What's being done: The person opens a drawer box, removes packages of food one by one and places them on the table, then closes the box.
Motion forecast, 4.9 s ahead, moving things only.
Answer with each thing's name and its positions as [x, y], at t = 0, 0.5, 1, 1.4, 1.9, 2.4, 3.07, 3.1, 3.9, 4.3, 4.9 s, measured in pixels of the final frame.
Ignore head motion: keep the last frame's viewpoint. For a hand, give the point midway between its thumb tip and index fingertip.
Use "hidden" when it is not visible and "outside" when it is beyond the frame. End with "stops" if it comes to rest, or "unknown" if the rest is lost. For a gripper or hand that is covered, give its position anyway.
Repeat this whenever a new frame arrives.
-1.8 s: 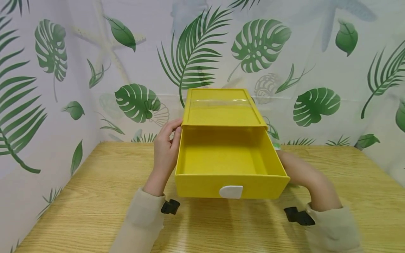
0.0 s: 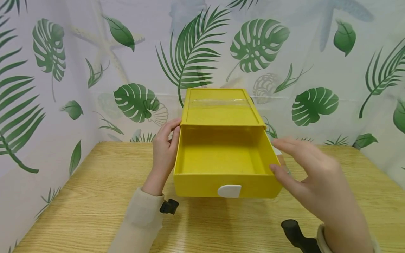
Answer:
yellow plastic drawer with white handle: [227, 162] [227, 162] [227, 162] [227, 162] [226, 158] [225, 153] [224, 147] [224, 147] [224, 144] stops
right hand: [272, 154] [240, 182] [231, 189] [229, 189] [229, 181] [227, 169] [227, 159] [227, 158] [227, 155] stops

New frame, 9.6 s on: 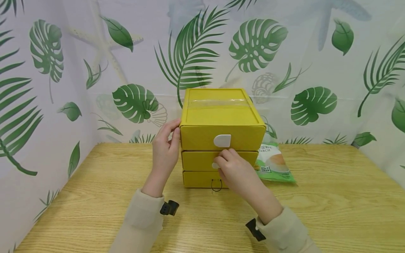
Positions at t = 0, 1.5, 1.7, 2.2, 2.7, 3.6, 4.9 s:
yellow plastic drawer with white handle: [220, 161] [221, 170] [221, 172] [223, 176] [224, 180] [224, 183] [224, 183]
right hand: [223, 163] [223, 176] [224, 180] [225, 187] [230, 195] [230, 202] [227, 202]

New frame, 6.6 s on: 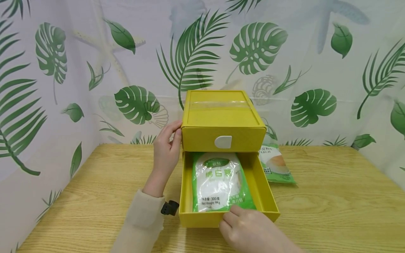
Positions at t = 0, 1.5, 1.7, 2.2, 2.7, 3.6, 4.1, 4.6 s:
right hand: [228, 224] [233, 182] [238, 182] [239, 184] [237, 187] [231, 188] [232, 182] [232, 175]

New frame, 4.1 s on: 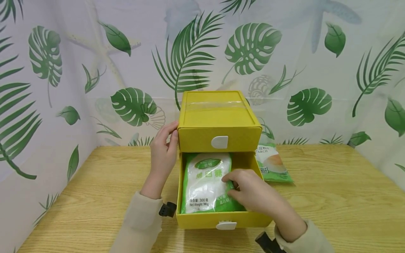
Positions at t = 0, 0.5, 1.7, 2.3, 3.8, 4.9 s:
green and white sugar bag: [209, 183] [211, 183] [238, 182] [279, 176] [314, 173] [319, 176]
right hand: [229, 182] [229, 175] [251, 162] [300, 156] [322, 150] [329, 165]

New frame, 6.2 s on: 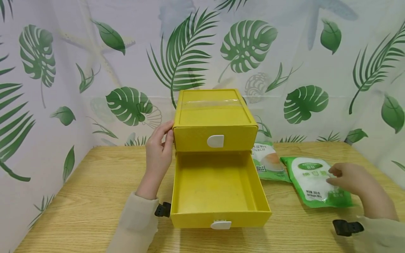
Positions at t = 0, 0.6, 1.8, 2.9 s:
green and white sugar bag: [316, 181] [316, 181] [309, 170] [302, 161]
right hand: [324, 173] [309, 184] [305, 176] [299, 166]

